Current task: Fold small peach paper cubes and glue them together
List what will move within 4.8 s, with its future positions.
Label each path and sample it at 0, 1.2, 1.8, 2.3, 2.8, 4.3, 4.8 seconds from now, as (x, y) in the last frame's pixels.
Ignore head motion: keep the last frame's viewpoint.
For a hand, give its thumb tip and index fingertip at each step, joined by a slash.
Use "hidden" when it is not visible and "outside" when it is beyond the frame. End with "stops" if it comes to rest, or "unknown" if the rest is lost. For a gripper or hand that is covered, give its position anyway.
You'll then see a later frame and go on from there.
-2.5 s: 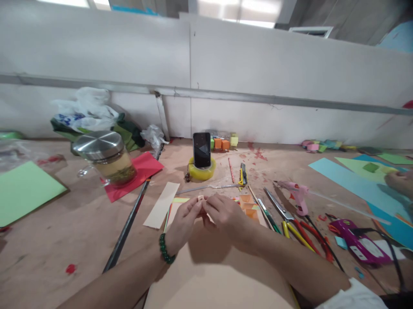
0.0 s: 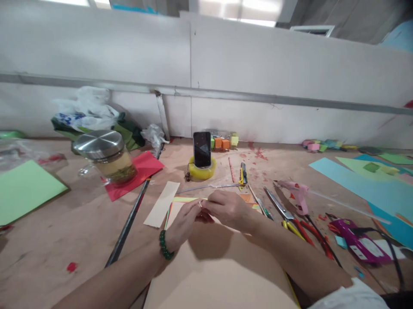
small accordion-folded peach paper piece: (202, 203) (205, 204) (205, 201) (213, 231) (210, 237) stops
long peach paper strip: (163, 203) (163, 203) (163, 203) (164, 201) (165, 198) (236, 289) (240, 281)
left hand: (207, 201)/(209, 213) (212, 209)/(214, 212) (206, 208)/(205, 192) (186, 194)/(188, 185) (158, 227)/(170, 200) (223, 284)/(232, 288) (226, 292)/(243, 271)
right hand: (206, 207)/(205, 212) (208, 201)/(208, 206) (209, 199)/(213, 204) (214, 224)/(216, 228) (234, 280)/(224, 270) (253, 279)/(238, 282) (257, 281)/(254, 294)

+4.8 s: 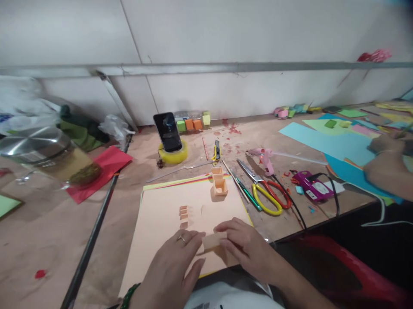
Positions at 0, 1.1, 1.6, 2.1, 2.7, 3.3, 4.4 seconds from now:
long peach paper strip: (208, 243) (216, 244) (217, 242) (218, 243) (217, 243) (217, 247) (215, 237)
green utility knife: (249, 195) (249, 195) (249, 195) (249, 195) (249, 195) (249, 195) (272, 191)
left hand: (196, 254)/(210, 235) (205, 258)/(219, 246) (207, 257)/(216, 244) (203, 261)/(219, 251) (201, 262)/(218, 252) (203, 262)/(219, 251) (208, 240)/(213, 216)
right hand: (223, 239)/(221, 249) (227, 234)/(226, 242) (229, 234)/(227, 242) (229, 234)/(228, 242) (228, 233)/(228, 242) (227, 247)/(220, 253) (279, 202)/(277, 204)

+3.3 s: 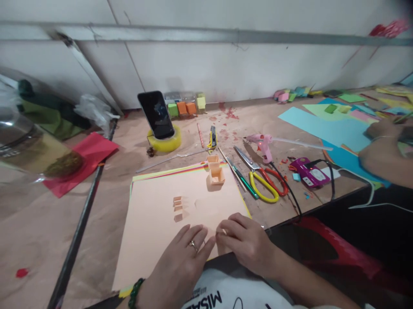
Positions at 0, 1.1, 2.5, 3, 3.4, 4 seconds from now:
long peach paper strip: (212, 238) (209, 226) (213, 224) (214, 228) (213, 228) (216, 232)
green utility knife: (245, 181) (270, 179) (251, 236) (246, 241) (240, 243) (232, 247)
left hand: (198, 252)/(215, 240) (203, 230)/(208, 206) (206, 231)/(218, 218) stops
right hand: (222, 237)/(216, 242) (277, 190)/(274, 192) (259, 237)/(253, 236) (258, 245)/(251, 243) (253, 250)/(246, 247) (244, 257)/(237, 254)

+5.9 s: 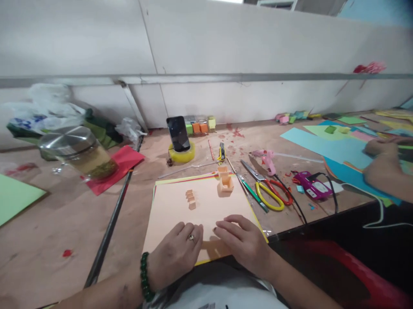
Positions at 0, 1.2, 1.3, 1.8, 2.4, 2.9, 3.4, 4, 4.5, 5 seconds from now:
long peach paper strip: (208, 233) (204, 223) (204, 223) (204, 224) (204, 224) stops
left hand: (195, 237)/(204, 230) (190, 222)/(184, 235) (189, 224)/(183, 237) (189, 223)/(184, 237) (189, 223)/(185, 236) (190, 232)/(202, 231) (182, 236)/(187, 240) (187, 231)/(191, 239) (190, 231)/(189, 244) (188, 228)/(186, 240)
right hand: (224, 235)/(216, 234) (219, 215)/(224, 226) (218, 215)/(224, 225) (218, 215)/(223, 226) (218, 215)/(224, 227) (212, 229)/(207, 230) (231, 230)/(222, 235) (221, 226)/(216, 232) (219, 228)/(216, 232) (219, 226)/(222, 234)

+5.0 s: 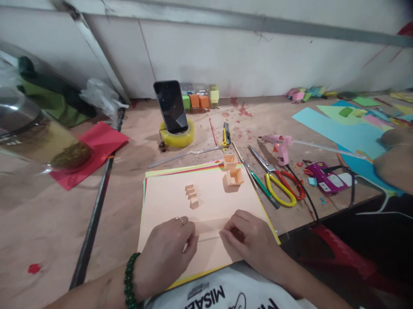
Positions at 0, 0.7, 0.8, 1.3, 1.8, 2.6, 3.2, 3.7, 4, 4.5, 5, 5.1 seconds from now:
long peach paper strip: (208, 229) (211, 228) (212, 228) (208, 231) (208, 241) (209, 240) (210, 236) (211, 231) (210, 231) (210, 232) (212, 232) (215, 230)
left hand: (190, 231)/(187, 247) (188, 242)/(204, 239) (184, 245)/(201, 239) (191, 245)/(198, 245) (207, 237)/(197, 259) (200, 252)/(205, 238) (198, 236)/(197, 247) (195, 233)/(194, 247) (195, 232)/(195, 246) (195, 231)/(195, 244) (195, 245)/(211, 236) (191, 252)/(208, 241)
right hand: (226, 228)/(230, 237) (234, 234)/(226, 240) (241, 234)/(230, 240) (227, 229)/(218, 219) (233, 279)/(218, 288) (226, 240)/(216, 237) (224, 241)/(221, 237) (226, 223)/(228, 231) (226, 223)/(229, 232) (226, 222)/(229, 232) (226, 231)/(222, 237) (233, 235)/(227, 237)

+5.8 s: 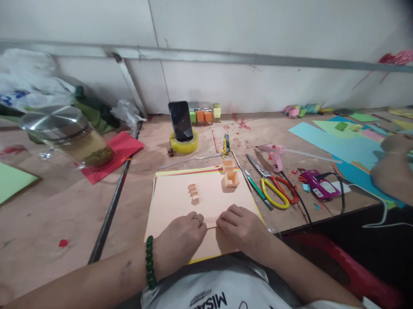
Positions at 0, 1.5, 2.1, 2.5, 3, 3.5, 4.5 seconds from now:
long peach paper strip: (211, 226) (200, 185) (200, 196) (201, 191) (201, 194) (196, 190) (194, 182)
left hand: (194, 233)/(198, 238) (206, 187)/(195, 202) (207, 189)/(201, 207) (208, 191)/(197, 209) (208, 194)/(201, 206) (203, 189)/(205, 198) (200, 187)/(204, 188)
right hand: (219, 226)/(219, 228) (195, 185)/(199, 171) (197, 180)/(202, 171) (202, 175)/(206, 166) (202, 177)/(207, 166) (213, 172)/(211, 167) (193, 188)/(202, 192)

